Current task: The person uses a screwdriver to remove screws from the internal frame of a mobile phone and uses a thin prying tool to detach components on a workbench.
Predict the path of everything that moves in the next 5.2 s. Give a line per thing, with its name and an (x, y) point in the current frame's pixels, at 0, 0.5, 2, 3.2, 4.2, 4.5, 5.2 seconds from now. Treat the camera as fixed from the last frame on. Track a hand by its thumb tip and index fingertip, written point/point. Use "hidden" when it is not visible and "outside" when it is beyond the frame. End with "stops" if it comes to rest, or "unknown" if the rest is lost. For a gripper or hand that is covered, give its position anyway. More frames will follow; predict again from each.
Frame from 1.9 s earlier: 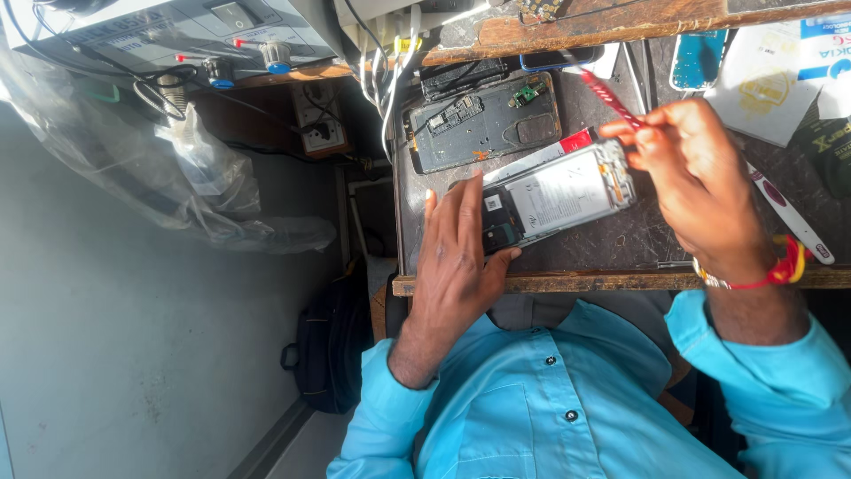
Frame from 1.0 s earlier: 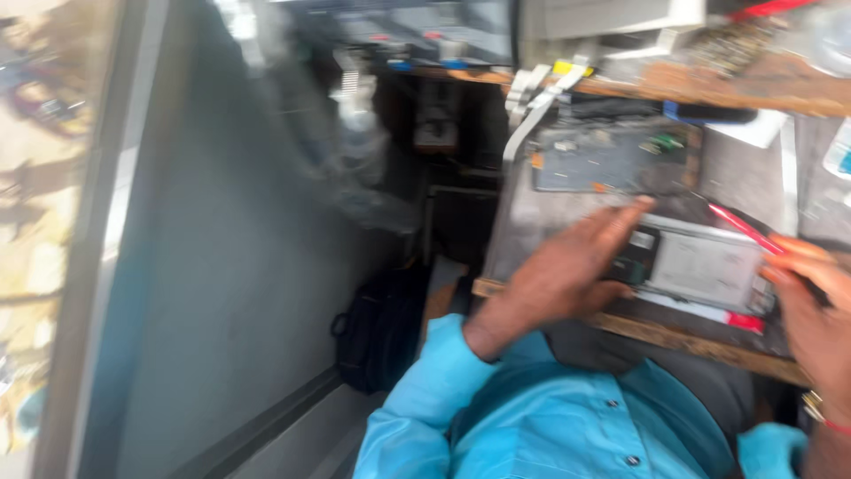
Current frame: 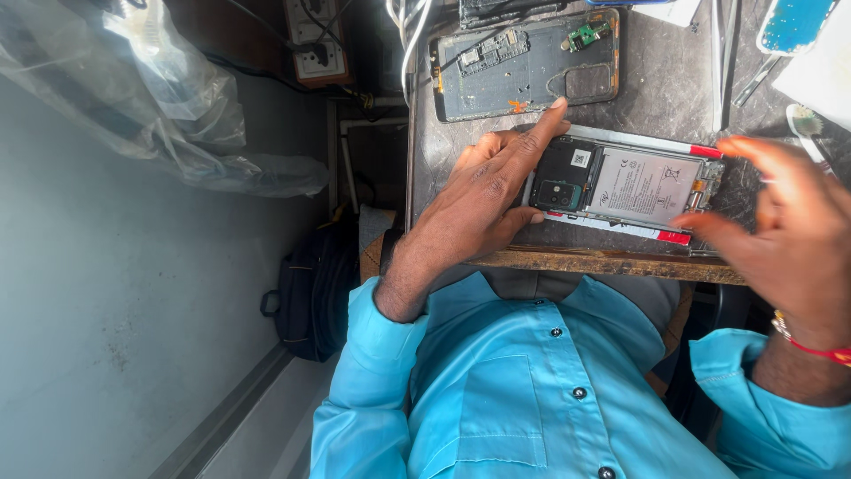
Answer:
left hand: (535, 225)/(557, 105) (536, 220)/(557, 109) (543, 207)/(557, 112) (536, 190)/(560, 114) (534, 187)/(561, 108) (538, 202)/(556, 116) (537, 203)/(556, 116)
right hand: (673, 226)/(727, 168) (675, 221)/(726, 157) (575, 212)/(586, 204) (575, 232)/(595, 222) (629, 235)/(599, 216) (606, 215)/(616, 186) (586, 237)/(605, 205)

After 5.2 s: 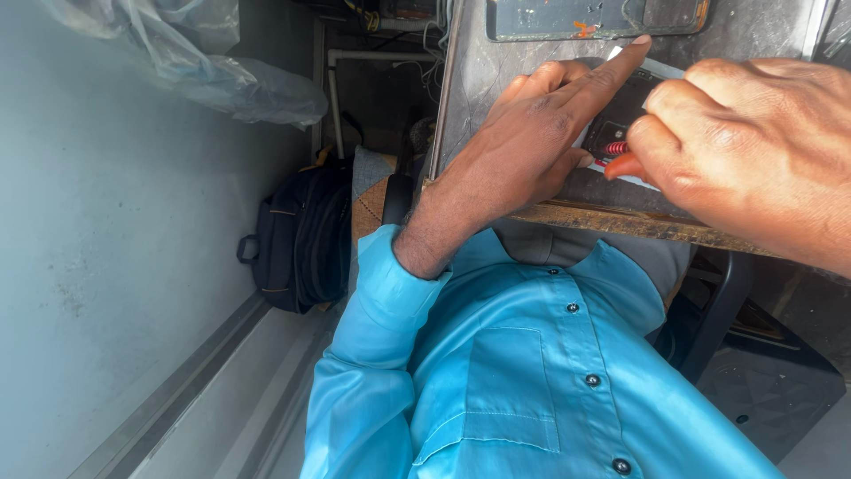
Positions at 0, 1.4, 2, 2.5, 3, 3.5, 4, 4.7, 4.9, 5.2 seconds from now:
red precision screwdriver: (617, 148) (672, 155) (672, 169) (722, 139) (756, 151) (749, 65) (699, 65) (692, 75) (691, 52) (656, 58)
left hand: (582, 153)/(640, 36) (591, 166)/(647, 38) (593, 166)/(620, 124) outside (561, 104)/(561, 63) (597, 168)/(623, 26) (591, 159)/(625, 4) stops
right hand: (641, 194)/(669, 157) (686, 168)/(694, 154) (688, 164)/(699, 160) (739, 133)/(747, 137) (748, 163)/(797, 164) (739, 71)/(743, 60) (685, 59)/(699, 68) (678, 70)/(696, 85) (687, 34)/(695, 40) (657, 61)/(734, 54)

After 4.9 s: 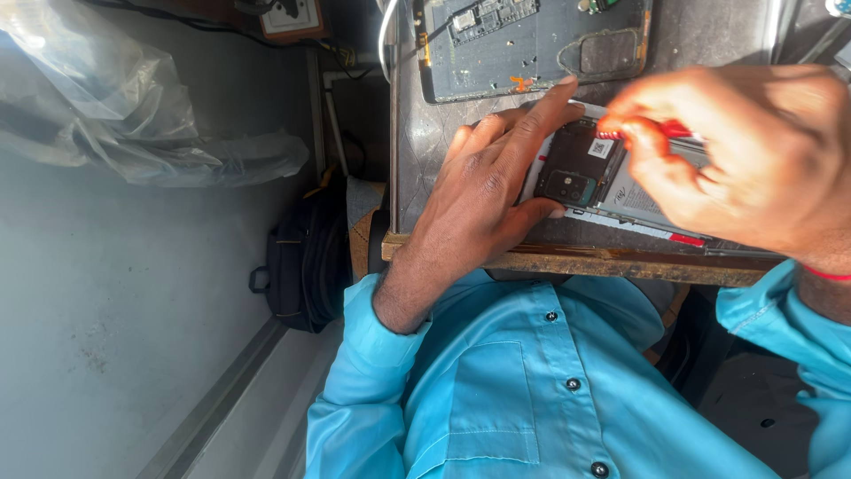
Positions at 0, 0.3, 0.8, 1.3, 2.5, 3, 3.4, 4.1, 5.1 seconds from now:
red precision screwdriver: (636, 130) (609, 124) (609, 126) (608, 127) (638, 132) (690, 165) (678, 168) (735, 137) (668, 136)
left hand: (559, 215)/(567, 84) (563, 214)/(569, 82) (559, 211)/(567, 83) (561, 212)/(564, 86) (557, 214)/(564, 93) (572, 205)/(563, 100) (518, 137)/(514, 77) (492, 138)/(489, 87) (577, 211)/(584, 152)
right hand: (630, 113)/(639, 118) (610, 128)/(689, 118) (629, 169)/(625, 135) (610, 161)/(635, 119) (638, 156)/(658, 126) (692, 166)/(717, 160) (681, 164)/(705, 157) (744, 151)/(768, 146) (675, 138)/(701, 148)

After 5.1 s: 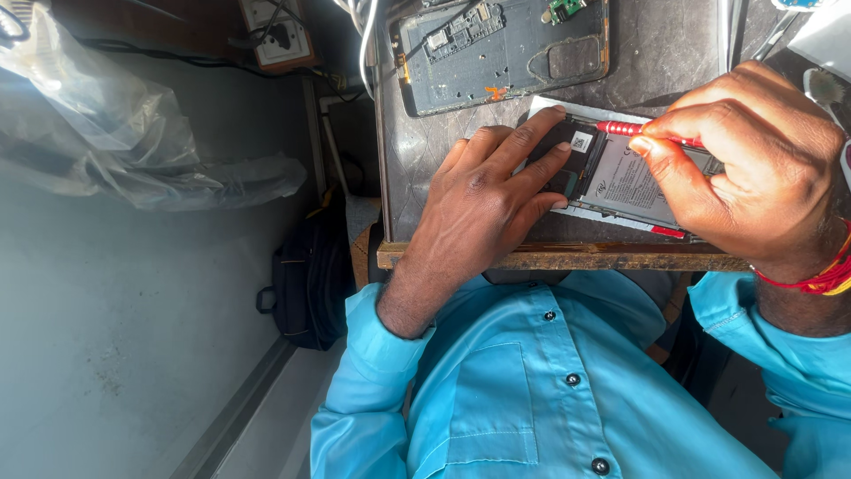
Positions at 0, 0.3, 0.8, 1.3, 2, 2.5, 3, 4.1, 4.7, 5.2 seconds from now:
red precision screwdriver: (636, 130) (630, 127) (615, 97) hidden hidden (594, 114) hidden (618, 104) (603, 122) (675, 108)
right hand: (643, 132)/(665, 140) (635, 129)/(657, 137) (594, 126)/(651, 82) (586, 132)/(618, 107) (586, 122)/(638, 102) (657, 123)/(650, 106) (597, 113)/(669, 102) (615, 142)/(629, 102) (623, 141)/(609, 119) (676, 113)/(682, 95)

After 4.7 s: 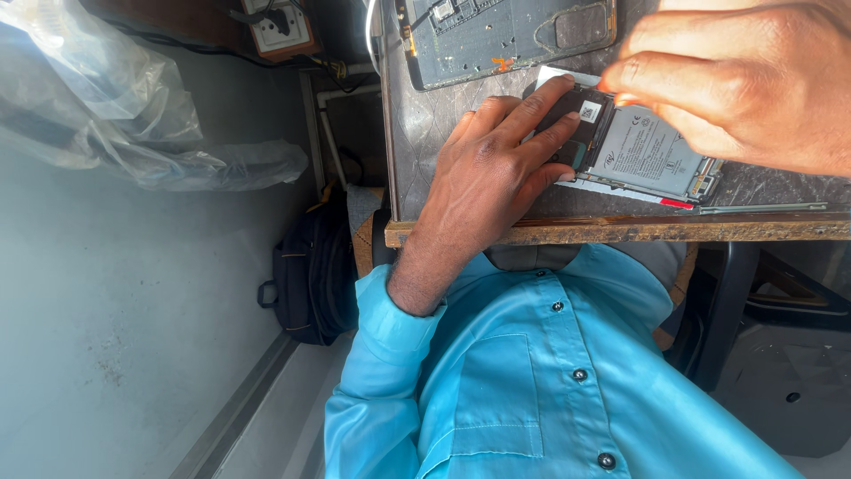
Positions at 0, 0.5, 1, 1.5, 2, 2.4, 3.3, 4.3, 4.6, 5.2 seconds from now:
red precision screwdriver: (609, 88) (681, 75) (692, 85) (674, 98) (680, 99) (671, 97) (672, 102) (632, 63) (622, 70) (616, 78)
right hand: (630, 107)/(615, 83) (682, 80)/(688, 60) (681, 95)/(704, 89) (657, 109)/(684, 87) (661, 114)/(691, 90) (655, 108)/(681, 89) (657, 109)/(680, 93) (597, 91)/(639, 47) (607, 102)/(634, 61) (638, 99)/(632, 77)

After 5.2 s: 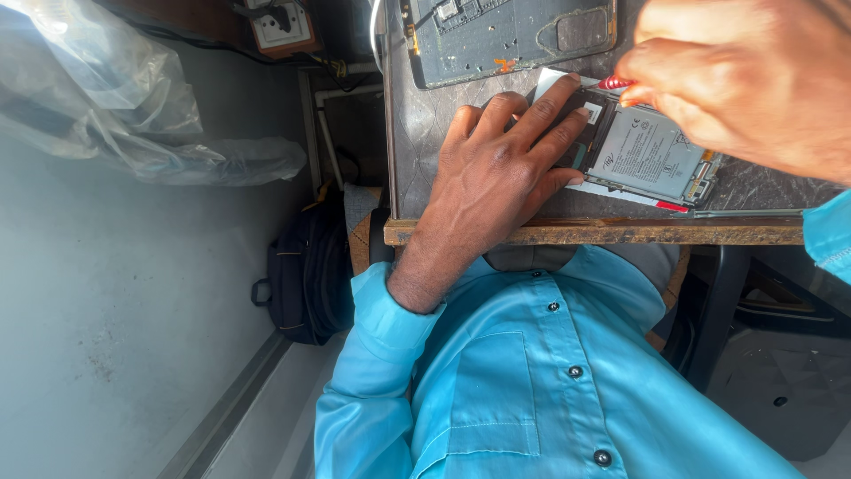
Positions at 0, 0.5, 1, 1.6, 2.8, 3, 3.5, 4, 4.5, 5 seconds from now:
red precision screwdriver: (618, 82) (679, 89) (669, 98) (650, 134) (756, 133) (752, 157) (661, 184) (647, 185) (617, 185) (726, 152)
left hand: (576, 182)/(578, 116) (575, 182)/(576, 119) (576, 181)/(579, 116) (567, 165)/(563, 114) (552, 164)/(578, 110) (551, 162)/(576, 117) (574, 161)/(576, 106) (575, 160)/(574, 109) (576, 161)/(572, 110) (573, 164)/(579, 134)
right hand: (640, 103)/(634, 81) (673, 92)/(676, 78) (671, 91)/(669, 82) (649, 131)/(650, 118) (766, 141)/(797, 134) (784, 144)/(803, 118) (676, 197)/(711, 178) (644, 189)/(681, 178) (624, 212)/(651, 200) (742, 167)/(744, 158)

